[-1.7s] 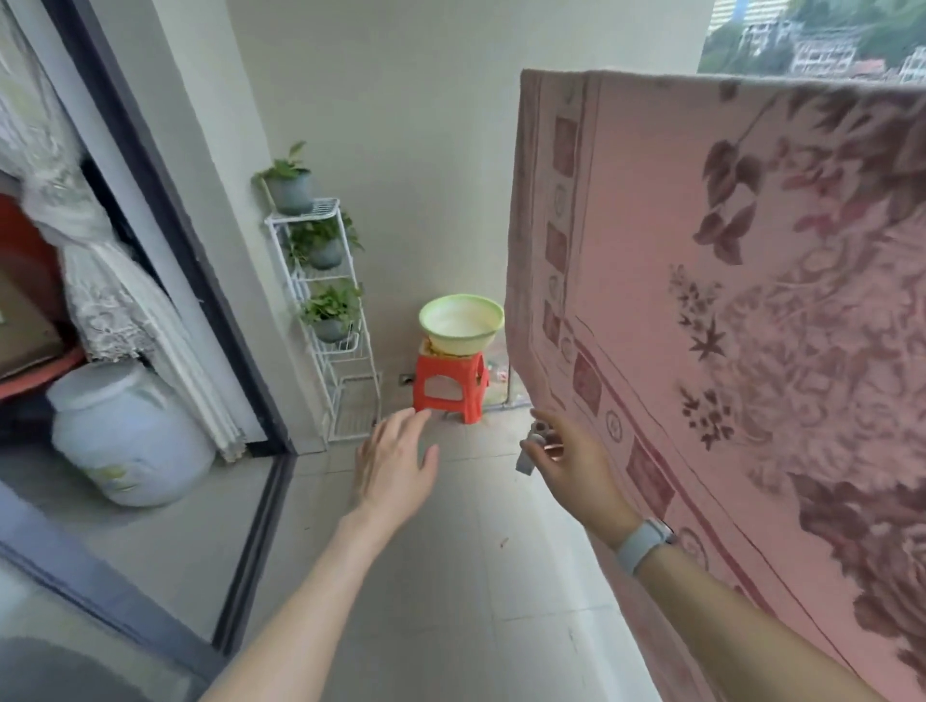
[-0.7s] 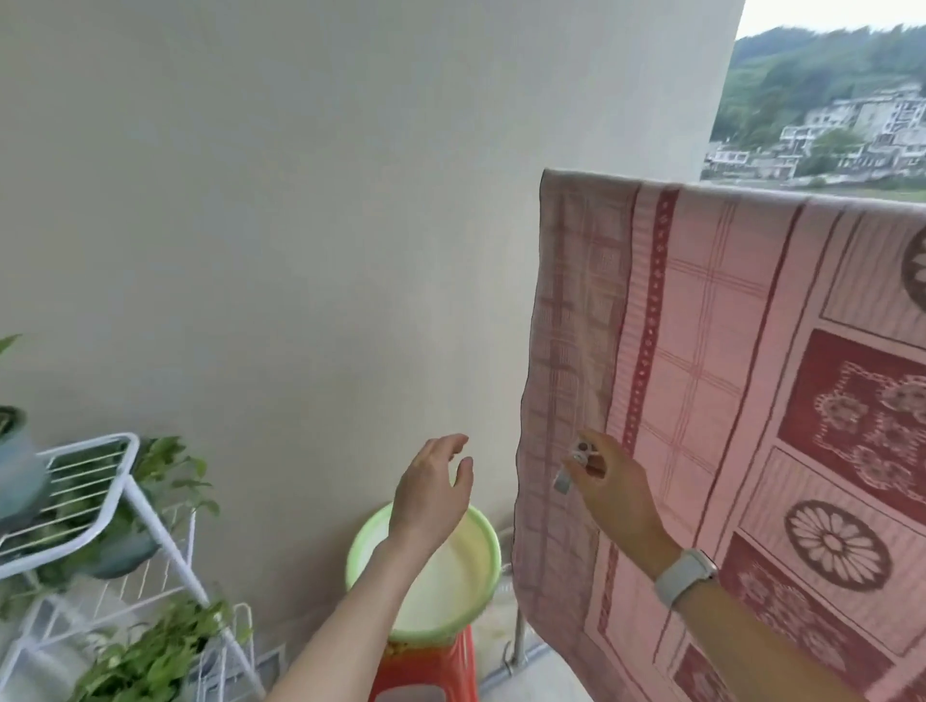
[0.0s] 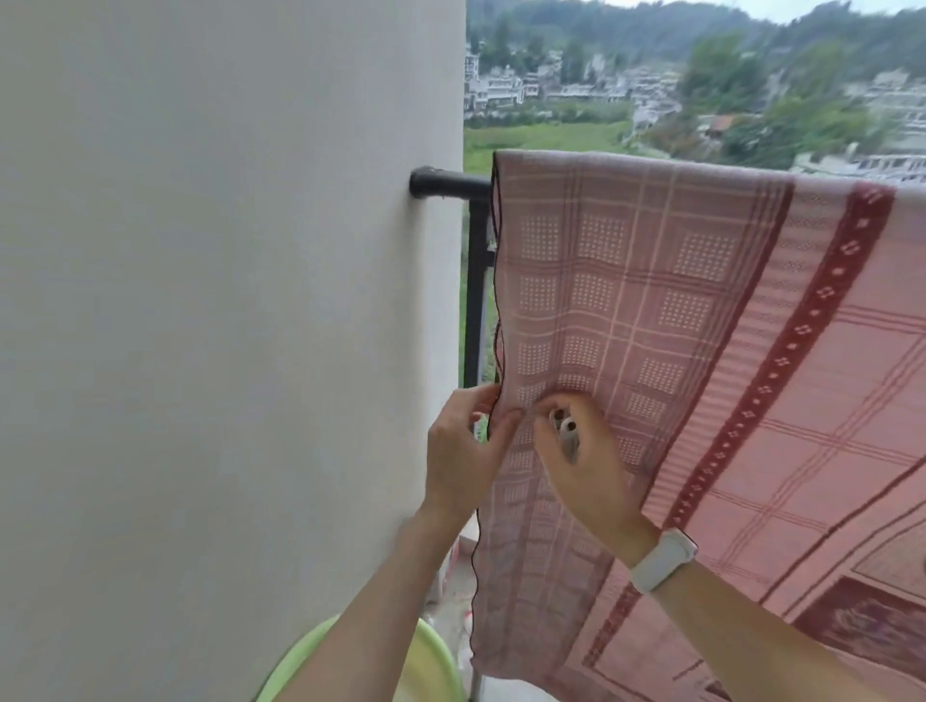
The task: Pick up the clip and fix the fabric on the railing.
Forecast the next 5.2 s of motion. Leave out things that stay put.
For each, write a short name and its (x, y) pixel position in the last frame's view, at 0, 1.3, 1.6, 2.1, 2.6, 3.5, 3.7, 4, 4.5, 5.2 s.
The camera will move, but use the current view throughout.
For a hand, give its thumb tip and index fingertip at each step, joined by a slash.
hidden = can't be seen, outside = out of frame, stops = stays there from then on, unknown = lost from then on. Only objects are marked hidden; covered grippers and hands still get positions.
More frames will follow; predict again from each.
grey plastic clothes clip: (567, 434) (519, 448) (544, 440) (466, 369) (463, 359) (479, 370) (479, 370) hidden hidden hidden
left hand: (520, 405)/(507, 393) (486, 366)/(513, 373) (504, 408)/(511, 395) (489, 404)/(492, 405) (487, 403)/(492, 405) (503, 459)/(489, 442) (731, 567)/(704, 510) outside unknown
right hand: (532, 412)/(527, 411) (491, 426)/(496, 379) (510, 429)/(500, 396) (445, 388)/(433, 335) (440, 349)/(464, 336) (632, 461)/(609, 431) (910, 613)/(878, 568) outside unknown

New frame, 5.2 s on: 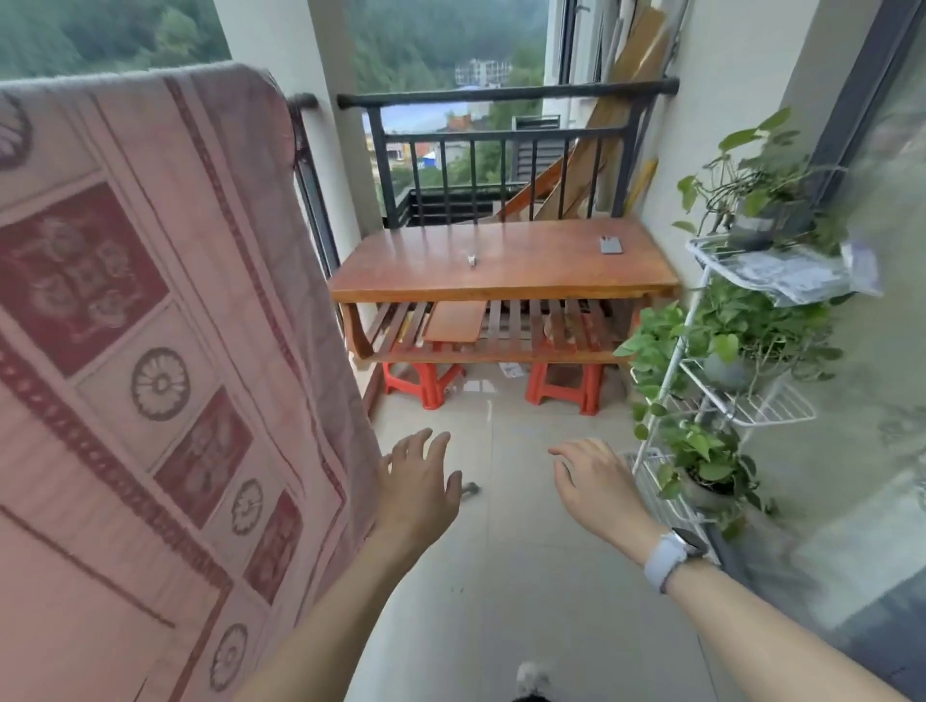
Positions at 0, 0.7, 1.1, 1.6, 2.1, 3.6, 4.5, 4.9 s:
grey plastic clothes clip: (472, 261) (472, 261) (472, 261) (472, 260) (448, 268) hidden hidden hidden
left hand: (456, 467)/(446, 429) (448, 295)/(442, 286) (451, 276)/(444, 272) (456, 283)/(441, 281) (436, 281)/(423, 282) unknown
right hand: (559, 461)/(548, 459) (502, 286)/(498, 290) (484, 261)/(481, 265) (469, 253)/(478, 253) (444, 262)/(441, 263) unknown

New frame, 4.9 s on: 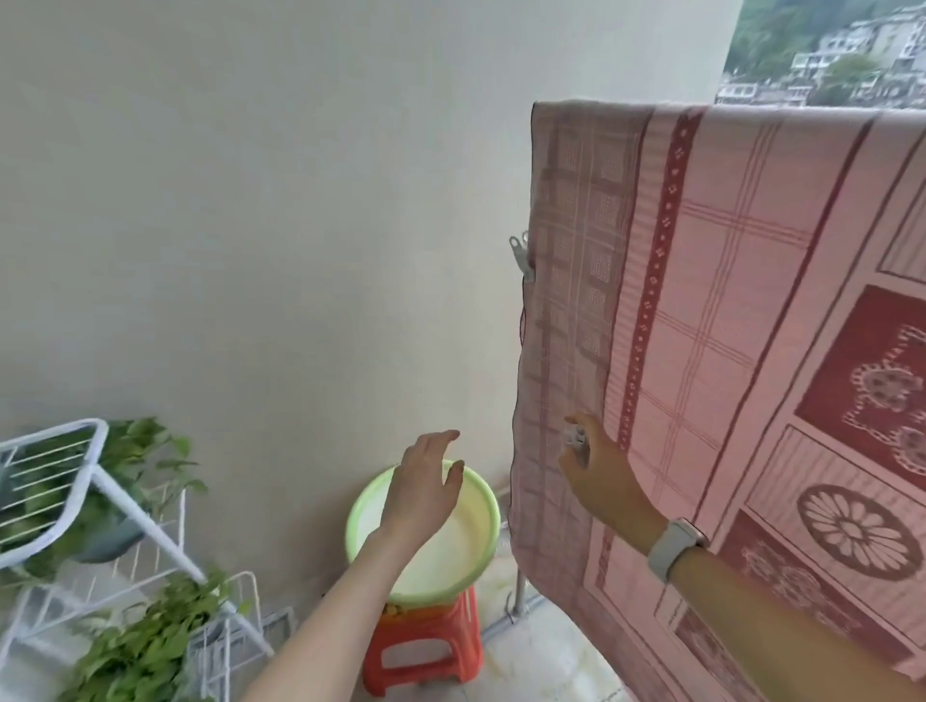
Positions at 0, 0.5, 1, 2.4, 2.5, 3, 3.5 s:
grey plastic clothes clip: (577, 443) (533, 376) (521, 374) (483, 345) (484, 341) (493, 357) (501, 366)
left hand: (456, 462)/(455, 431) (519, 380)/(521, 369) (511, 387)/(522, 376) (522, 401)/(508, 407) (520, 400)/(515, 403) (516, 407)/(517, 409) (512, 403)/(516, 405)
right hand: (564, 446)/(562, 416) (535, 388)/(539, 373) (530, 378)/(528, 380) (483, 337)/(498, 339) (480, 340)/(497, 339) (495, 358)/(503, 353) (493, 374)/(512, 357)

